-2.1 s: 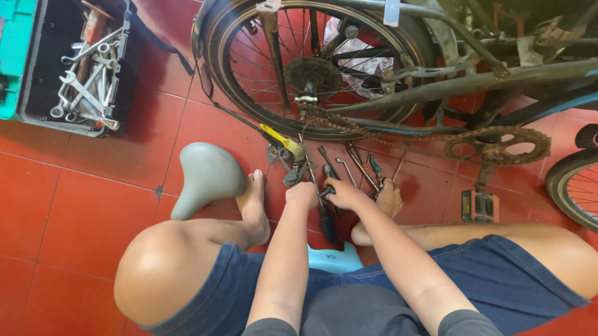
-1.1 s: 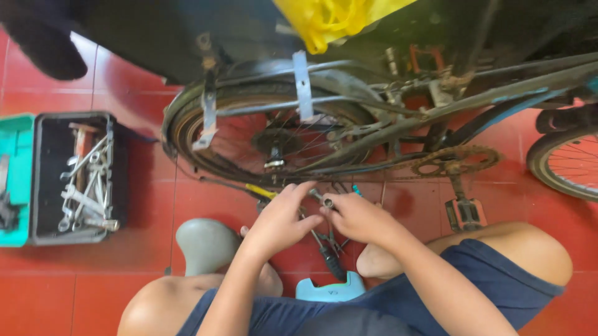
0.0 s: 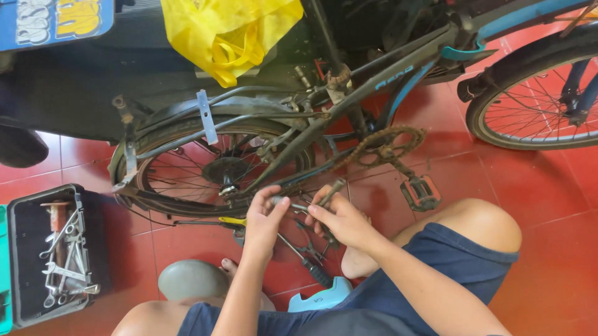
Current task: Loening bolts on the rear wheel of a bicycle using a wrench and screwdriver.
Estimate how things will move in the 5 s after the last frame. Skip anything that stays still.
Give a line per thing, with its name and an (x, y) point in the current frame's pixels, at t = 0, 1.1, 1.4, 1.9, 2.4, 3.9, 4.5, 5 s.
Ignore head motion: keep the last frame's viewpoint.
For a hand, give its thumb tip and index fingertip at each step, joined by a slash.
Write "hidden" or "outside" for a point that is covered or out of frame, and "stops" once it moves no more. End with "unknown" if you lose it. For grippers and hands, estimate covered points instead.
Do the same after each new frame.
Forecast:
Y-shaped socket wrench: (316, 208) (312, 227) (310, 221) (306, 237) stops
L-shaped silver socket wrench: (307, 214) (307, 214) (307, 214) (307, 214) (309, 218) (315, 198) (326, 198) (316, 199)
left hand: (285, 200)/(277, 187) (290, 198)/(295, 191) (300, 188)/(307, 186) (302, 225)/(304, 230) (289, 252)/(287, 248) (298, 199)/(289, 184) (308, 192)/(308, 189) (292, 178)/(293, 173)
right hand: (310, 206)/(311, 206) (299, 224)/(295, 220) (296, 225)/(297, 212) (313, 216)/(318, 219) (309, 227)/(310, 224) (329, 209)/(330, 208) (348, 216)/(344, 211) (341, 211)/(338, 207)

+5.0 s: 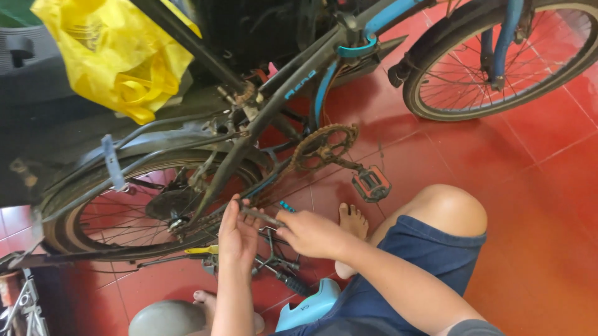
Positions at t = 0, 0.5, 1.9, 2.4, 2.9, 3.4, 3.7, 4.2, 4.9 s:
L-shaped silver socket wrench: (265, 218) (291, 210) (330, 130) (349, 107) (348, 118) (358, 128) (360, 126) (367, 156) (369, 161)
rusty bicycle chain: (257, 191) (257, 191) (301, 149) (330, 130) (328, 132) (333, 152) (337, 156) (303, 189) (292, 195)
left hand: (235, 204)/(238, 197) (263, 197)/(266, 198) (299, 140)/(297, 141) (322, 141)/(319, 137) (318, 146)/(316, 142) (322, 160)/(320, 156) (326, 167)/(325, 161) (339, 185)/(338, 183) (336, 194)/(337, 185)
right hand: (279, 231)/(280, 226) (310, 218)/(301, 213) (333, 130)/(328, 124) (353, 122)/(350, 112) (363, 121)/(356, 114) (366, 139)/(361, 131) (366, 146)/(364, 137) (372, 166)/(368, 160) (375, 176)/(373, 169)

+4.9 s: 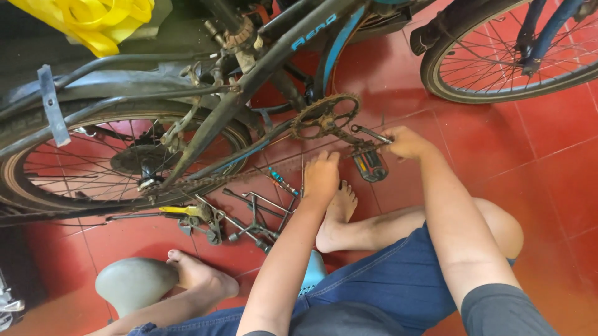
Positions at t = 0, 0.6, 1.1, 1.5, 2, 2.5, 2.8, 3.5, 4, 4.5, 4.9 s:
L-shaped silver socket wrench: (375, 135) (377, 142) (368, 137) (262, 198) (198, 202) (250, 187) (257, 201) (263, 203) (263, 203) (263, 203) hidden
rusty bicycle chain: (285, 161) (286, 167) (270, 174) (226, 181) stops
long thin screwdriver: (303, 183) (303, 183) (303, 183) (303, 183) (303, 183) (303, 183) (303, 183) (303, 183) (304, 162) (309, 171) (288, 176)
left hand: (333, 167)/(335, 157) (340, 170)/(344, 163) (293, 186)/(290, 174) (244, 189)/(248, 176) (185, 194)/(186, 186) (194, 175)/(196, 168) (254, 213)/(256, 212) (263, 221)/(257, 219) (276, 221)/(275, 216) (261, 221)/(263, 218) (271, 199)/(269, 186)
right hand: (378, 153)/(377, 145) (382, 159)/(379, 150) (378, 142)/(379, 139) (280, 197)/(278, 190) (229, 200)/(229, 199) (264, 192)/(268, 191) (264, 209)/(269, 206) (289, 196)/(297, 191) (297, 188)/(297, 178) (303, 186)/(314, 181) (299, 198)/(304, 197)

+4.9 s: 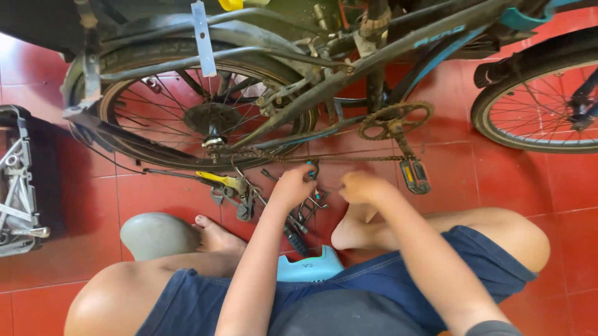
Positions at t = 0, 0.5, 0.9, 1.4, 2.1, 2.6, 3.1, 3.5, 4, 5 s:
long thin screwdriver: (330, 163) (297, 169) (257, 110) (252, 107) (260, 119) (273, 129) (263, 129) (275, 144) (300, 196) (304, 211)
orange and black screwdriver: (319, 195) (319, 195) (319, 195) (319, 195) (319, 195) (319, 195) (319, 195) (319, 195) (319, 195) (328, 181)
left hand: (316, 183)/(314, 172) (281, 137)/(288, 133) (287, 128)/(294, 125) (287, 129)/(295, 128) (285, 130)/(294, 130) (287, 130)/(296, 130) (282, 130)/(290, 126) (286, 133)/(294, 131) (287, 189)/(287, 191) (292, 190)/(290, 191)
right hand: (344, 189)/(345, 189) (328, 175)/(318, 162) (328, 160)/(317, 148) (331, 163)/(322, 153) (326, 162)/(320, 159) (336, 162)/(323, 158) (317, 179)/(309, 163) (320, 174)/(313, 161) (299, 221)/(295, 219) (340, 180)/(341, 182)

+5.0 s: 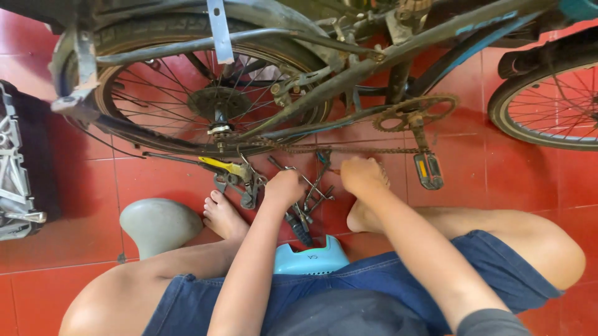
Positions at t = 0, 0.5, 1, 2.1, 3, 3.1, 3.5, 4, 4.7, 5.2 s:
orange and black screwdriver: (337, 172) (327, 163) (319, 137) (330, 146) (311, 135) (312, 135) (314, 133) (330, 153) (325, 145) (321, 135)
left hand: (303, 183)/(301, 183) (327, 176)/(332, 160) (327, 139)/(333, 134) (322, 133)/(325, 139) (311, 123)/(324, 126) (310, 123)/(323, 124) (311, 124)/(325, 121) (338, 170)/(345, 152) (304, 144)/(312, 141) (319, 134)/(323, 126)
right hand: (352, 174)/(353, 175) (345, 155)/(341, 131) (337, 144)/(326, 149) (328, 144)/(319, 145) (310, 140)/(308, 155) (309, 138)/(305, 151) (312, 138)/(307, 151) (346, 141)/(320, 129) (331, 148)/(319, 151) (327, 138)/(311, 138)

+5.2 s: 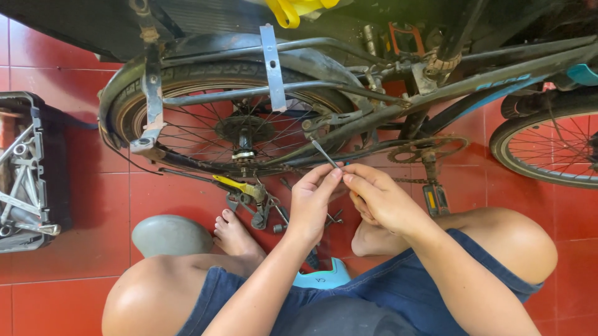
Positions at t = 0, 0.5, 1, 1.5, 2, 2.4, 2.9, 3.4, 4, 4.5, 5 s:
orange and black screwdriver: (340, 171) (340, 172) (347, 178) (332, 167) (335, 167) (340, 184) (326, 167) (334, 168) (334, 167) (334, 184) (338, 180)
left hand: (340, 170)/(342, 162) (331, 159)/(337, 153) (327, 153)/(333, 148) (323, 152)/(332, 146) (326, 150)/(331, 154) (321, 148)/(329, 152) (321, 152)/(327, 157) (326, 152)/(331, 157) (326, 150)/(332, 154) (318, 150)/(329, 153) (320, 152)/(332, 153)
right hand: (348, 176)/(332, 174) (348, 181)/(334, 183) (341, 171)/(336, 173) (331, 173)/(332, 183) (342, 175)/(332, 167) (336, 172)/(322, 171) (328, 191)/(333, 175) (339, 176)/(324, 172) (339, 173)/(329, 165) (331, 174)/(323, 172) (336, 192)/(332, 180)

